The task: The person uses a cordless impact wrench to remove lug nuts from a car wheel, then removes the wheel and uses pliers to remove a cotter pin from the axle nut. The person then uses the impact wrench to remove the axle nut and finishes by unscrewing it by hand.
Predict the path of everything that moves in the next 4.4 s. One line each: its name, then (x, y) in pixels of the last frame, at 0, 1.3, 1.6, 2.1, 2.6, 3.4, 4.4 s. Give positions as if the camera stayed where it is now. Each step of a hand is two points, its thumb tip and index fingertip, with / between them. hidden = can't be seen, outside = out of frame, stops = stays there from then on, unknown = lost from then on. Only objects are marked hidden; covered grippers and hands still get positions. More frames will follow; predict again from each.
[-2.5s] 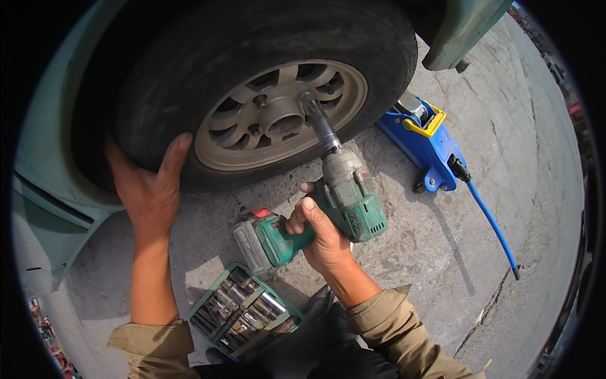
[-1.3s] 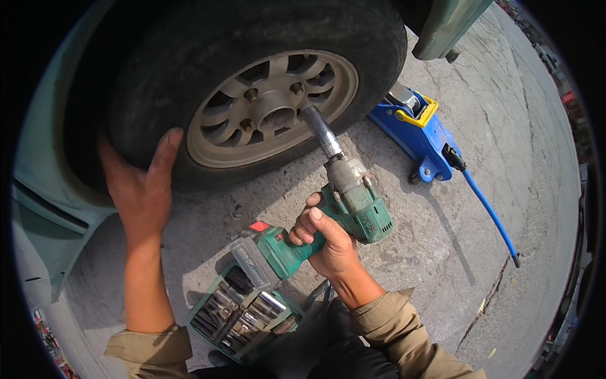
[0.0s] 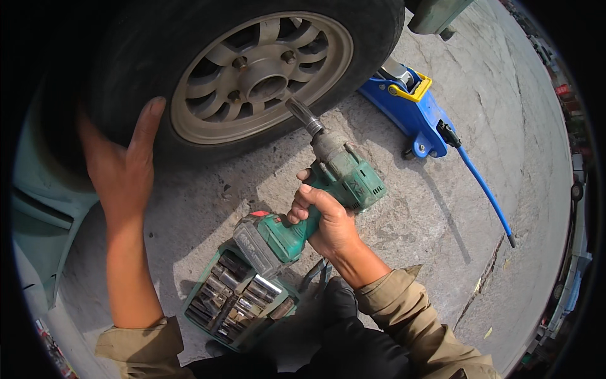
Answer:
green cordless impact wrench: (324, 189) (307, 190) (367, 234) (406, 265) (398, 280) stops
car wheel with tire: (260, 76) (260, 76) (260, 76) (260, 76) (261, 77) (275, 131) (132, 356)
chrome lug nut: hidden hidden (316, 147) (349, 212) stops
left hand: (158, 102)/(92, 83) (155, 100)/(95, 84) (156, 98)/(98, 87) (157, 99)/(97, 81) (118, 159)/(114, 141) (118, 202)/(133, 174) (109, 352)/(117, 337)
right hand: (301, 187)/(298, 174) (285, 184)/(285, 182) (345, 245)/(342, 230) (389, 281)/(391, 273) (411, 258)/(422, 236) (428, 96)/(404, 78) (124, 338)/(144, 327)

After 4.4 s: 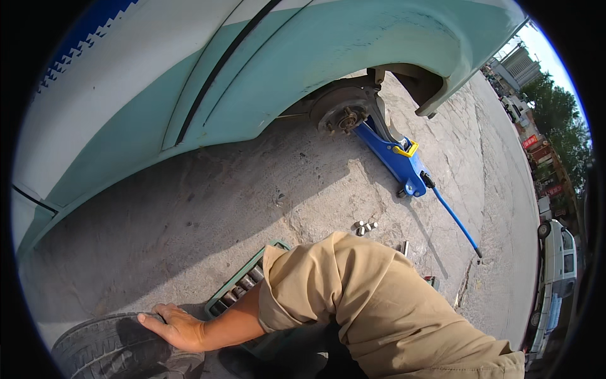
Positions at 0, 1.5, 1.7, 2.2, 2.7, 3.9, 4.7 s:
car wheel with tire: (128, 351) (204, 311) stops
large dark socket: (284, 255) (284, 255) (284, 255) (280, 265) (359, 157) (365, 125) (341, 257)
left hand: (83, 344)/(96, 331) (248, 292)/(244, 277) (274, 266)/(269, 249) (288, 270)/(279, 269) (281, 223)/(276, 223) (263, 258)/(261, 259) (235, 292)/(227, 280)
right hand: (141, 317)/(158, 316) (418, 246)/(423, 252) (397, 239)/(403, 245) (346, 255)/(344, 249) (360, 163)/(348, 180) (365, 127)/(350, 148) (351, 243)/(357, 243)

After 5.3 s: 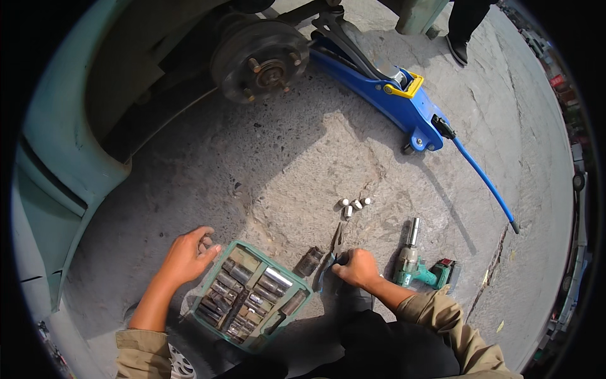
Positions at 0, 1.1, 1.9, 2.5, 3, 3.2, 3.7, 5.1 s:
blue-handled long-nose pliers: (334, 254) (292, 198) (307, 139) (312, 118) (304, 195) (304, 143) (298, 123) (312, 116)
left hand: (219, 251)/(210, 234) (257, 207)/(258, 202) (231, 225)/(209, 208) unknown
right hand: (336, 269)/(349, 267) (290, 216)/(294, 230) (314, 177)/(305, 176) (325, 157)/(329, 153) (316, 225)/(315, 218) (319, 188)/(307, 177) (339, 162)/(315, 161) (347, 152)/(343, 158)

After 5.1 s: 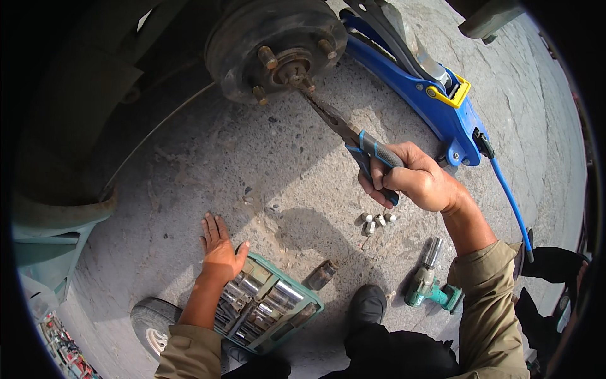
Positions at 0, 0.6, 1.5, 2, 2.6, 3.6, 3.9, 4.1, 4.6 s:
blue-handled long-nose pliers: (356, 140) (324, 132) (265, 155) (303, 173) (328, 155) (317, 150) (316, 150) (314, 148) (387, 95)
right hand: (389, 182)/(383, 187) (333, 151)/(331, 139) (253, 175)/(241, 193) (269, 206)/(269, 203) (351, 221)/(328, 213) (338, 205)/(326, 198) (333, 204)/(323, 196) (330, 202)/(321, 194) (376, 161)/(366, 157)

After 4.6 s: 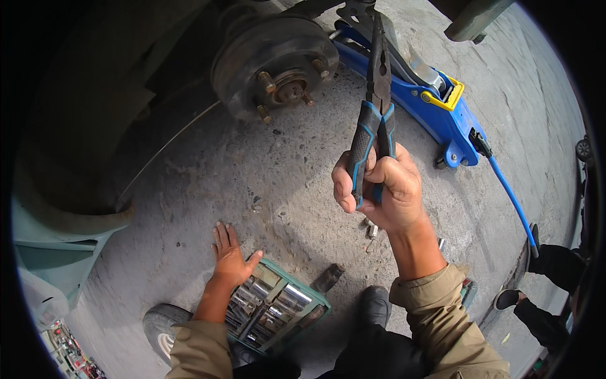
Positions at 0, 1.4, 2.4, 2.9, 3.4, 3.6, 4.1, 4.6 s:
blue-handled long-nose pliers: (378, 109) (375, 124) (371, 129) (366, 120) (364, 113) (364, 115) (367, 104) (358, 115)
right hand: (371, 171)/(361, 168) (398, 151)/(397, 132) (391, 150)/(389, 135) (390, 134)/(388, 124) (392, 128)/(387, 118) (391, 132)/(388, 120) (396, 119)/(395, 111) (380, 127)/(382, 121)

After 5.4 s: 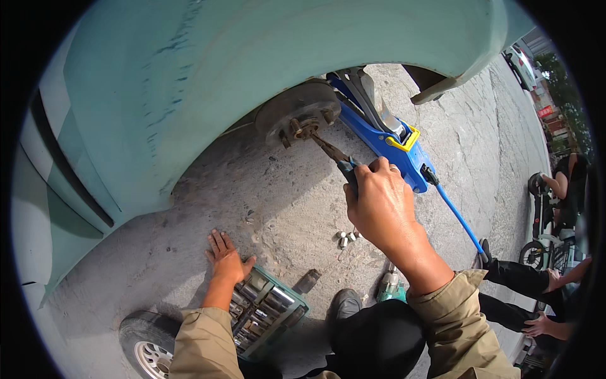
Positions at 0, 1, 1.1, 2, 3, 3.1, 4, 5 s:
blue-handled long-nose pliers: (343, 162) (412, 178) (401, 215) (307, 191) (305, 194) (296, 176) (300, 194) (341, 170)
left hand: (254, 259)/(222, 234) (261, 265)/(227, 233) (263, 263)/(230, 231) (247, 273)/(218, 236) (247, 275)/(216, 238) unknown
right hand: (354, 187)/(366, 181) (428, 203)/(443, 195) (402, 238)/(415, 231) (297, 199)/(292, 196) (292, 205)/(286, 202) (287, 201)/(279, 196) (285, 208)/(280, 207) (353, 189)/(352, 169)

